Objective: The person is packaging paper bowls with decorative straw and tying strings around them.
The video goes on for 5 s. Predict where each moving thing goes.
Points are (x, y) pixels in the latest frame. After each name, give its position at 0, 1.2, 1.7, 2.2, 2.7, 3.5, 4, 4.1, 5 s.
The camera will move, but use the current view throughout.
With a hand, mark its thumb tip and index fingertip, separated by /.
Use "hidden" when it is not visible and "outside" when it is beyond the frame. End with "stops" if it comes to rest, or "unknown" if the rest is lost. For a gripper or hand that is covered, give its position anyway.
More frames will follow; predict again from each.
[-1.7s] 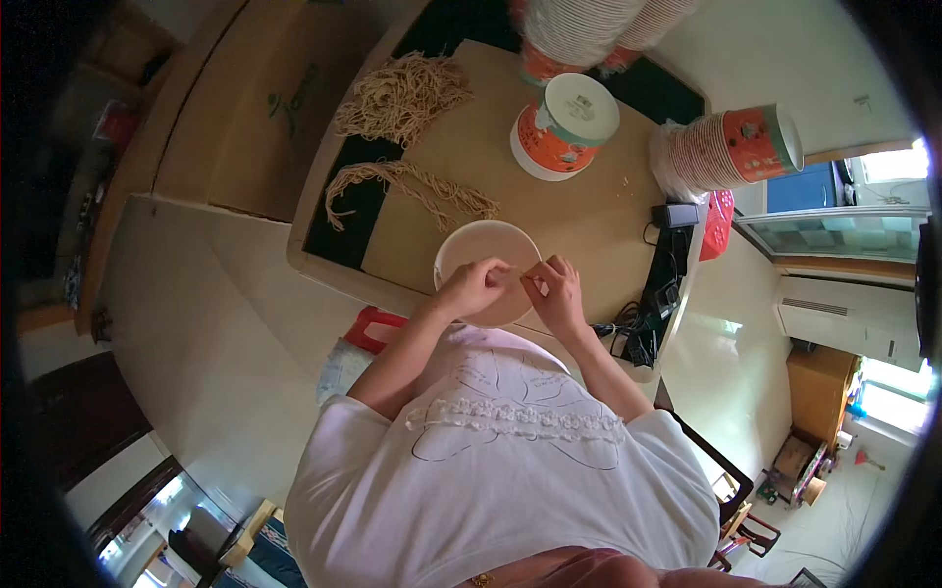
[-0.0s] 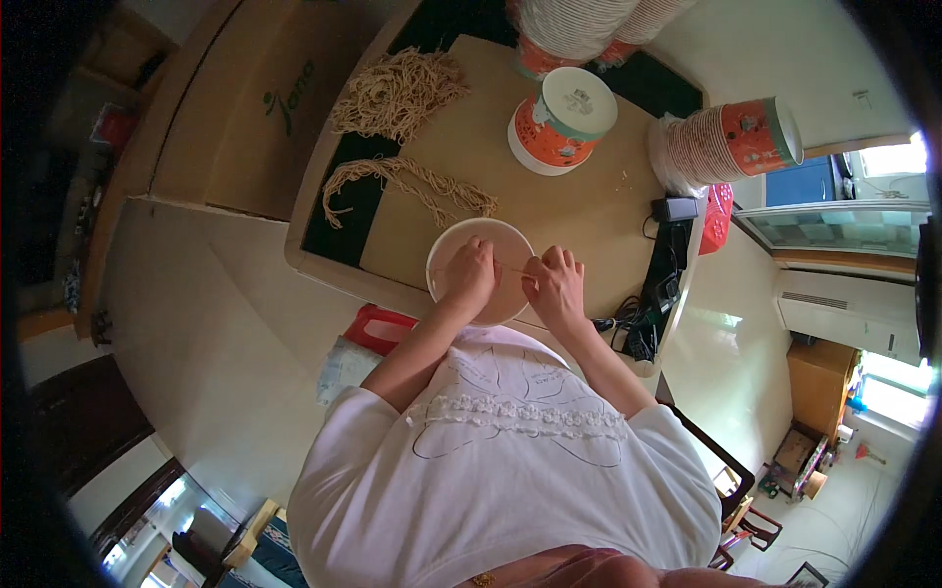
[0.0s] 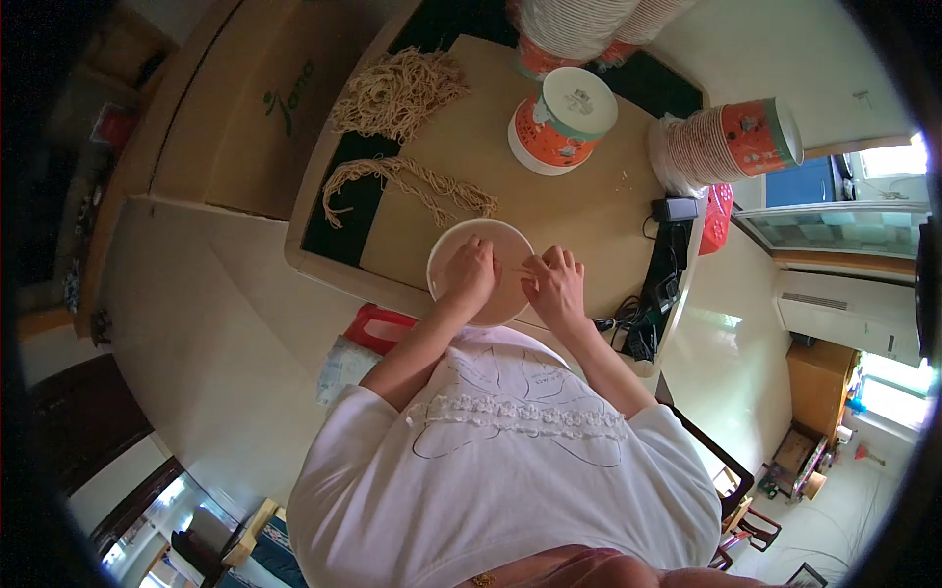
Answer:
orange patterned paper bowl: (481, 269) (481, 265) (485, 260) (481, 257) (490, 250) (493, 257) (516, 258) (510, 256) (519, 277)
single tan string: (511, 269) (522, 272) (523, 272) (525, 262) (521, 264) (531, 271) (562, 274) (559, 272) (580, 280)
left hand: (493, 261)/(486, 255) (511, 272)/(508, 268) (510, 264)/(508, 263) (524, 278)/(519, 276) (507, 261)/(502, 259) (531, 269)/(531, 281) (559, 297)/(560, 307) (557, 296)/(559, 306) (574, 285)/(584, 292)
right hand: (531, 280)/(530, 267) (533, 278)/(532, 273) (534, 279)/(535, 268) (528, 249)/(531, 239) (535, 248)/(537, 235) (558, 260)/(566, 248) (544, 244)/(544, 232) (545, 241)/(543, 230) (544, 266)/(526, 269)

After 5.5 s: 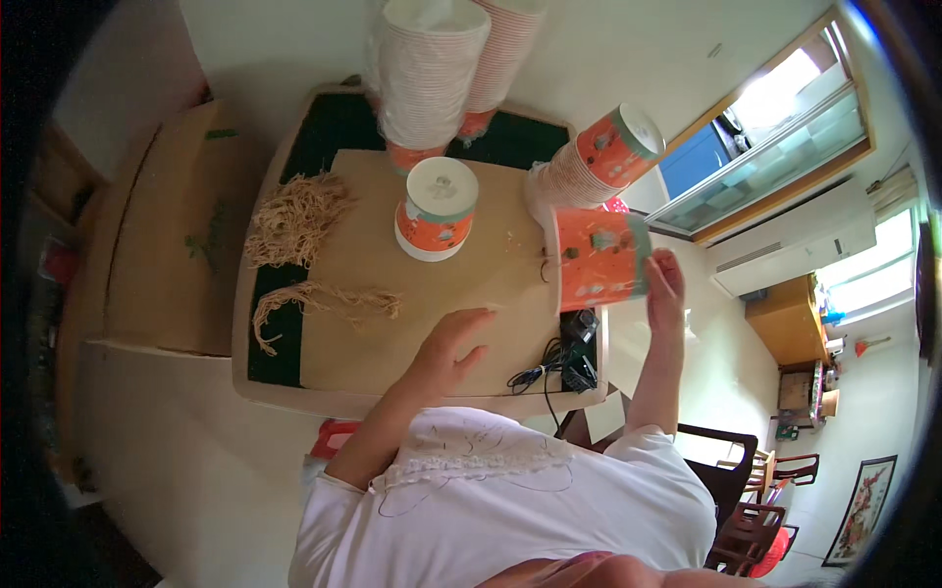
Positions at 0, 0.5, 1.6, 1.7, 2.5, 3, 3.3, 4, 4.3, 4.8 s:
orange patterned paper bowl: (598, 259) (672, 172) (619, 147) stops
orange patterned paper bowl: (437, 204) (437, 204) (437, 204) (437, 204) (434, 204) (440, 190) (522, 244) (470, 343) (463, 314) (500, 264)
left hand: (486, 345)/(490, 326) (440, 358)/(442, 347) (443, 341)/(442, 335) (441, 334)/(440, 328) (427, 249)/(429, 260) (432, 253)/(432, 260) (409, 256)/(424, 262) (486, 416)/(503, 387) (501, 558)/(539, 566) (483, 439)/(492, 432)
right hand: (646, 260)/(648, 257) (703, 153)/(708, 154) (630, 133)/(631, 125) (629, 131)/(633, 121) (448, 219)/(449, 215) (482, 191)/(479, 183) (582, 205)/(575, 195) (500, 316)/(498, 309) (513, 304)/(514, 294) (553, 278)/(570, 263)

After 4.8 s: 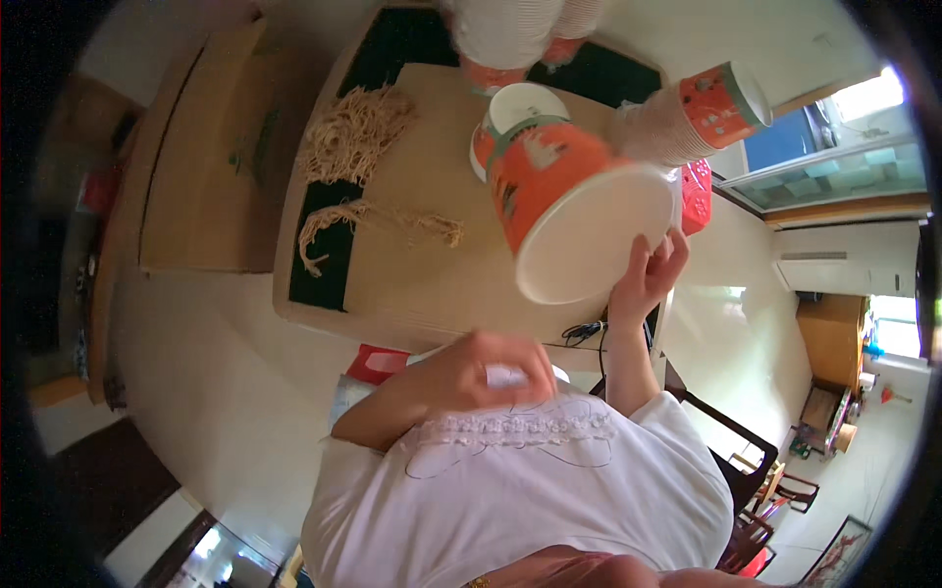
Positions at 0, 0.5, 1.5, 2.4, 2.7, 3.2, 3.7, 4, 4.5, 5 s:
orange patterned paper bowl: (580, 209) (552, 243) (659, 199) (689, 165) (684, 153) (687, 158) (589, 194) (497, 275) (516, 287) (516, 287)
left hand: (532, 414)/(544, 409) (523, 267)/(519, 256) (613, 176)/(615, 188) (640, 165)/(636, 162) (636, 163)/(630, 155) (635, 164)/(639, 155) (569, 242)/(572, 237) (485, 330)/(494, 327) (493, 335)/(500, 319) (422, 312)/(408, 288)
right hand: (637, 237)/(658, 223) (621, 183)/(606, 172) (703, 231)/(700, 237) (726, 202)/(724, 210) (719, 197)/(720, 204) (716, 201)/(717, 210) (661, 242)/(656, 245) (570, 270)/(568, 251) (556, 227)/(572, 203) (559, 229)/(569, 208)

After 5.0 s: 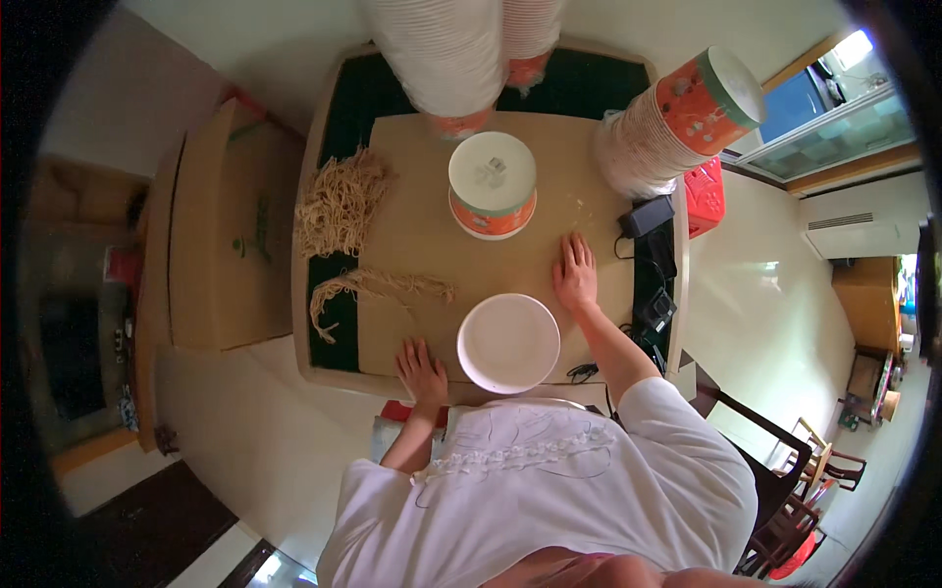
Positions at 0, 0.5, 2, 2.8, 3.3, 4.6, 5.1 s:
orange patterned paper bowl: (508, 343) (508, 343) (507, 326) (497, 359) stops
single tan string: hidden hidden hidden hidden (449, 266) (550, 313) (572, 307)
left hand: (436, 359)/(419, 340) (444, 359)/(424, 337) (363, 249)/(362, 250) (364, 285)/(363, 273) (346, 306)/(342, 298) (500, 358)/(503, 348) (509, 329)/(513, 341)
right hand: (559, 262)/(567, 240) (561, 257)/(565, 237) (548, 299)/(547, 285) (398, 288)/(403, 285) (499, 255)/(499, 255) (548, 324)/(552, 321) (531, 339)/(531, 334)

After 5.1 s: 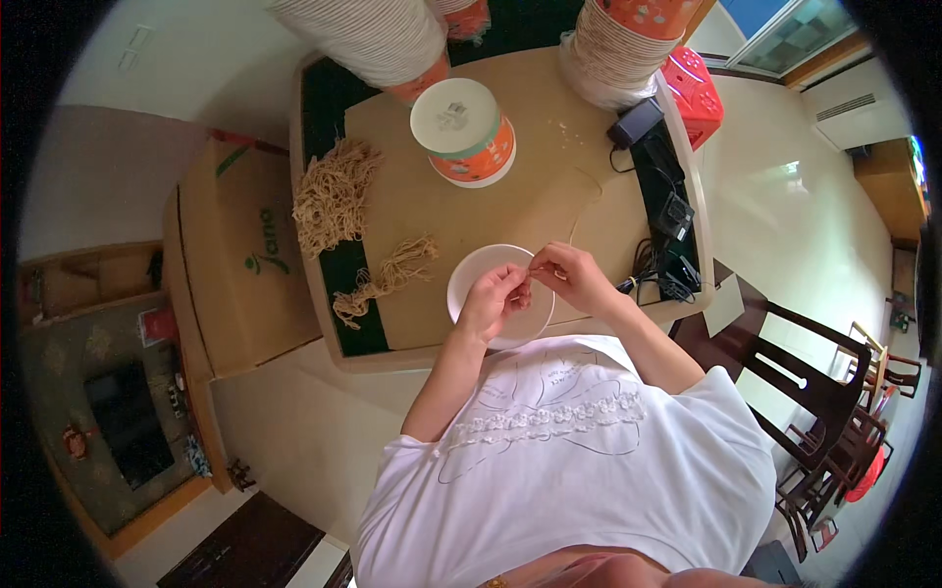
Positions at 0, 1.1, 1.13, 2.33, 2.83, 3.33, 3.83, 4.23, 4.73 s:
orange patterned paper bowl: (500, 295) (500, 295) (500, 295) (500, 295) (500, 295) (500, 295) (470, 311) (470, 307) (479, 306)
single tan string: (574, 229) (570, 227) (570, 227) (573, 218) (544, 254) (508, 268) (508, 262) (540, 261) (529, 259)
left hand: (516, 268)/(523, 279) (525, 279)/(522, 280) (525, 279)/(522, 281) (522, 264)/(518, 261) (519, 274)/(517, 273) (509, 299)/(507, 297) (532, 289)/(530, 284) (546, 271)/(543, 266) (552, 269)/(553, 281)
right hand: (539, 272)/(538, 267) (536, 273)/(534, 270) (535, 273)/(533, 270) (532, 256)/(531, 253) (560, 250)/(555, 246) (533, 262)/(529, 241) (544, 287)/(542, 276) (556, 290)/(555, 285) (560, 284)/(556, 278)

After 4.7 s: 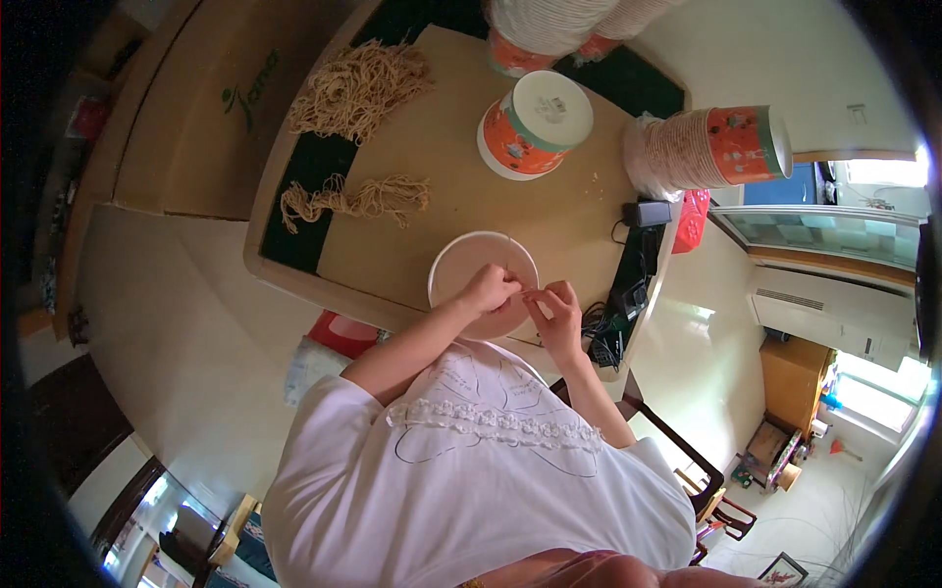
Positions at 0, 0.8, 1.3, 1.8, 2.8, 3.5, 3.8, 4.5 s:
orange patterned paper bowl: (483, 284) (480, 294) (473, 296) (466, 296) stops
left hand: (523, 284)/(517, 295) (524, 289)/(526, 289) (519, 289)/(522, 288) (510, 289)/(512, 287) stops
right hand: (530, 302)/(531, 295) (532, 304)/(535, 297) (532, 298)/(533, 292) (529, 294)/(529, 288) (517, 289)/(514, 280) (515, 296)/(516, 282) (519, 299)/(521, 293) (523, 293)/(525, 288)

